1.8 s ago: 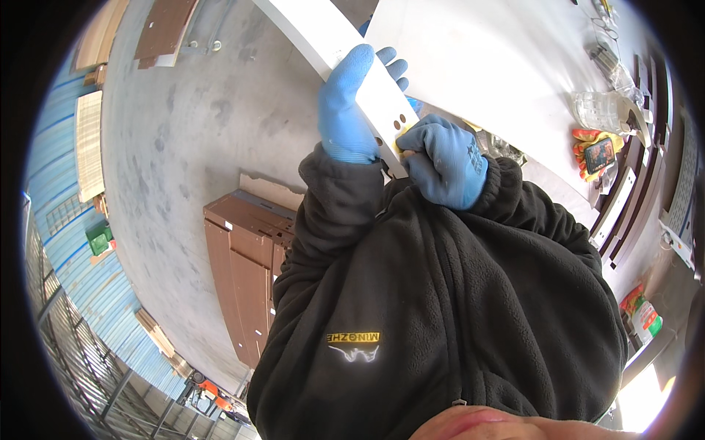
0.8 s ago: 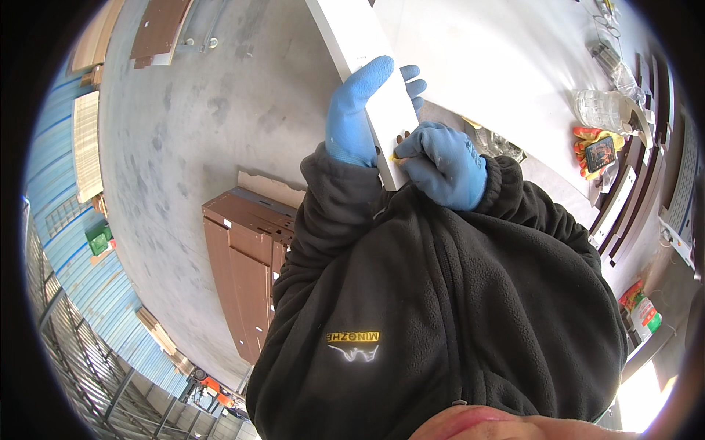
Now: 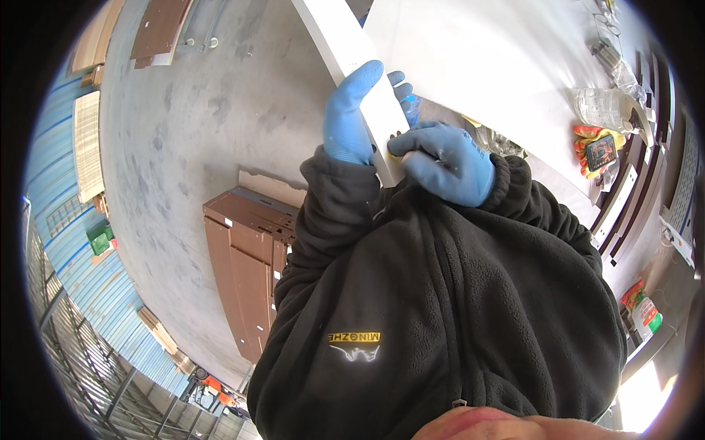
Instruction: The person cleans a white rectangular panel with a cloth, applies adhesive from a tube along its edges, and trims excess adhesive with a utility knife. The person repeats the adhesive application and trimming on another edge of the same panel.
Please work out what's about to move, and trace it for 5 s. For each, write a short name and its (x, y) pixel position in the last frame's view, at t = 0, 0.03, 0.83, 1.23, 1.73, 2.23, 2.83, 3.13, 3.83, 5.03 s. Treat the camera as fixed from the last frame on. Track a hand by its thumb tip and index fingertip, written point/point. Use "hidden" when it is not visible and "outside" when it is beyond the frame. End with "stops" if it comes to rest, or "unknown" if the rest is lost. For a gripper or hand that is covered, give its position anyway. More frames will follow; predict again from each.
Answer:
white rectangular panel with drilled holes: (352, 64) (352, 64) (372, 70) (359, 69) (338, 67) (334, 65) (334, 70) (338, 71) (347, 68) (354, 70)
strip of yellow tape: (392, 154) (393, 155) hidden hidden (397, 147) (405, 143) (414, 139) (427, 134) (412, 131) (419, 134)
left hand: (371, 67)/(394, 77) (371, 67)/(394, 77) (387, 73)/(397, 71) (378, 70)/(390, 71) (359, 68)/(373, 67) (360, 66)/(374, 63) (353, 66)/(375, 63) (345, 66)/(370, 64) (358, 66)/(374, 64) (375, 70)/(381, 67)
right hand: (403, 169)/(394, 155) (403, 169)/(394, 155) (402, 165)/(402, 164) (401, 155)/(404, 159) (404, 153)/(394, 149) (402, 140)/(400, 138) (423, 118)/(417, 130) (451, 112)/(441, 120) (420, 126)/(422, 127) (421, 139)/(412, 138)

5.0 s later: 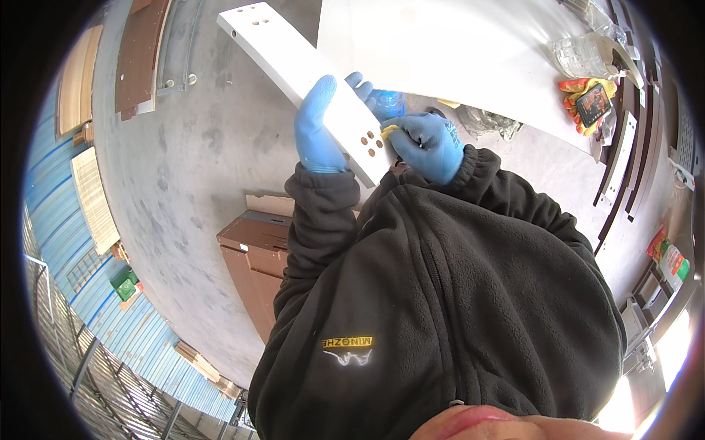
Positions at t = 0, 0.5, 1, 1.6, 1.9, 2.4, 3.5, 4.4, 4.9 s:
white rectangular panel with drilled holes: (307, 86) (301, 95) (292, 106) (281, 114) (265, 129) (225, 150) (223, 158) (234, 153) (238, 151)
strip of yellow tape: (389, 131) (444, 123) (444, 103) (419, 124) (403, 138) hidden (452, 101) (450, 107) (449, 110)
left hand: (322, 81)/(336, 74) (311, 93)/(328, 89) (302, 103)/(313, 99) (268, 118)/(300, 83) (270, 145)/(291, 93) (228, 169)/(240, 113) (219, 178)/(229, 128) (228, 167)/(242, 121) (232, 163)/(246, 120)
right hand: (392, 136)/(384, 137) (447, 118)/(439, 120) (444, 110)/(433, 102) (452, 131)/(444, 131) (403, 126)/(402, 137) (344, 192)/(312, 167) (457, 103)/(444, 99) (441, 94)/(409, 97) (452, 111)/(433, 121)

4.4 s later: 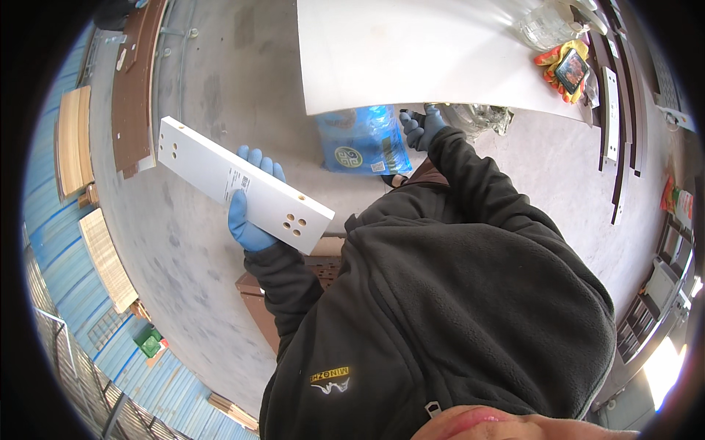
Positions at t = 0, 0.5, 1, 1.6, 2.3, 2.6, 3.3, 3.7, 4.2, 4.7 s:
white rectangular panel with drilled holes: (239, 184) (243, 182) (249, 176) (255, 166) (249, 176) (227, 162) (254, 151) (235, 124) (184, 187) (143, 175)
left hand: (235, 198)/(243, 152) (239, 194)/(247, 151) (246, 187)/(253, 145) (251, 176)/(261, 137) (249, 187)/(258, 148) (245, 180)/(249, 141) (228, 167)/(257, 128) (206, 154)/(232, 99) (167, 202)/(184, 164) (129, 190)/(147, 156)
right hand: (429, 101)/(400, 110) (443, 115)/(428, 129) (436, 104)/(434, 105) (425, 105)/(414, 104) (322, 163)/(324, 164) (308, 193)/(299, 185) (336, 174)/(336, 154) (353, 109)/(346, 94) (296, 95)/(296, 68) (326, 94)/(316, 62)

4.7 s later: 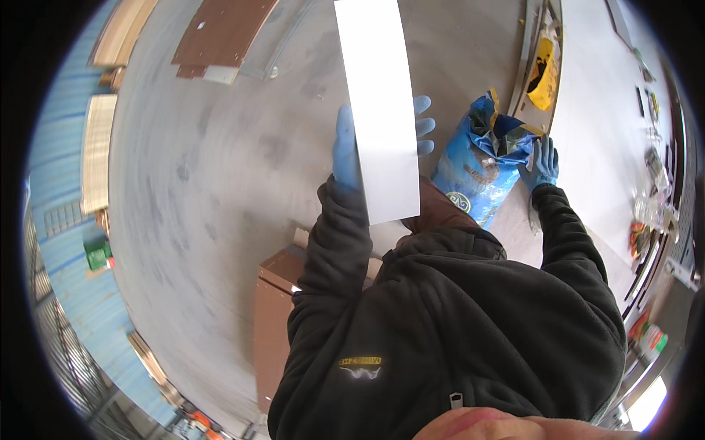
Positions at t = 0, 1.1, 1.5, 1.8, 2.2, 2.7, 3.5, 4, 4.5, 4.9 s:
white rectangular panel with drilled holes: (382, 110) outside outside outside outside hidden hidden hidden outside outside
left hand: (338, 106)/(400, 88) outside outside outside/(591, 6) unknown
right hand: (523, 165)/(539, 139) outside outside/(598, 8) (606, 26)/(597, 25) (613, 77)/(614, 84) (631, 72)/(633, 81) (634, 95)/(641, 107) outside outside outside

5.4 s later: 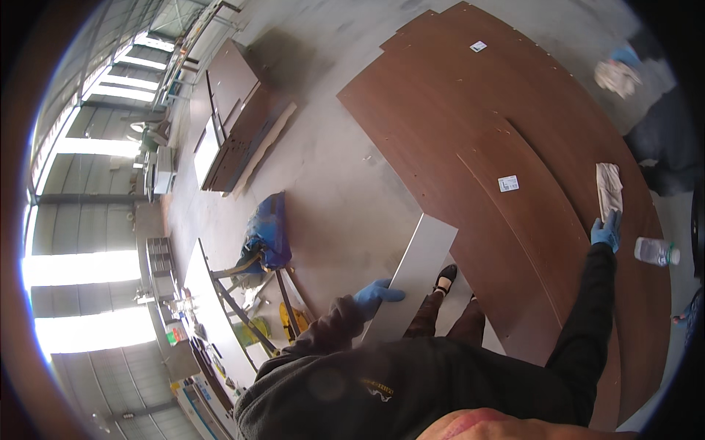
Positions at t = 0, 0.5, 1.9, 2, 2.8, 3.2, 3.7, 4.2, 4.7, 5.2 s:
white rectangular panel with drilled holes: (411, 280) (417, 287) (219, 347) (220, 352) (234, 393) (217, 383) (198, 337) (196, 334) (199, 340) (195, 334)
beige cleaning cloth: (609, 189) (610, 184) (209, 299) (209, 304) (224, 352) (246, 372) (202, 248) (196, 278) (201, 302) (197, 341)
left hand: (401, 296)/(414, 290) (411, 301)/(420, 302) (226, 350)/(233, 340) (226, 353)/(234, 343) (235, 392)/(243, 386) (217, 381)/(226, 377) (199, 338)/(206, 333) (198, 336)/(203, 329) (201, 341)/(205, 334) (198, 341)/(200, 330)
right hand: (601, 218)/(613, 208) (601, 196)/(611, 193) (215, 299)/(215, 294) (215, 304)/(215, 300) (236, 356)/(226, 351) (251, 363)/(251, 368) (202, 252)/(201, 248) (197, 282)/(195, 278) (197, 300)/(199, 304) (195, 337)/(198, 339)

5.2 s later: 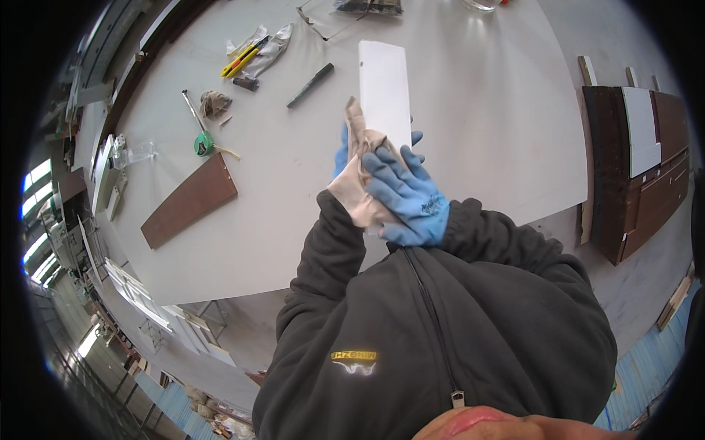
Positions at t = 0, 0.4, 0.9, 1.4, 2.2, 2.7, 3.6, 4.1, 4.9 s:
white rectangular panel with drilled holes: (386, 126) (391, 144) (406, 157) (400, 146) (400, 147) (402, 135) (395, 139) stops
beige cleaning cloth: (361, 176) (367, 114) (380, 69) (511, 81) (520, 83) stops
clear plastic bag of markers: (369, 5) (369, 5) (369, 5) (369, 5) (369, 5) outside outside (353, 11) outside
left hand: (352, 125)/(396, 114) (376, 141)/(381, 120) (364, 130)/(400, 119) (369, 127)/(420, 118) (389, 147)/(388, 129) (384, 145)/(379, 123) (368, 29)/(339, 3) (362, 28)/(344, 6) (365, 22)/(336, 3)
right hand: (386, 218)/(371, 176) (377, 162)/(365, 116) (384, 107)/(390, 61) (494, 70)/(506, 61) (437, 78)/(443, 77) (361, 36)/(364, 43) (362, 1)/outside (353, 1)/(359, 2) outside

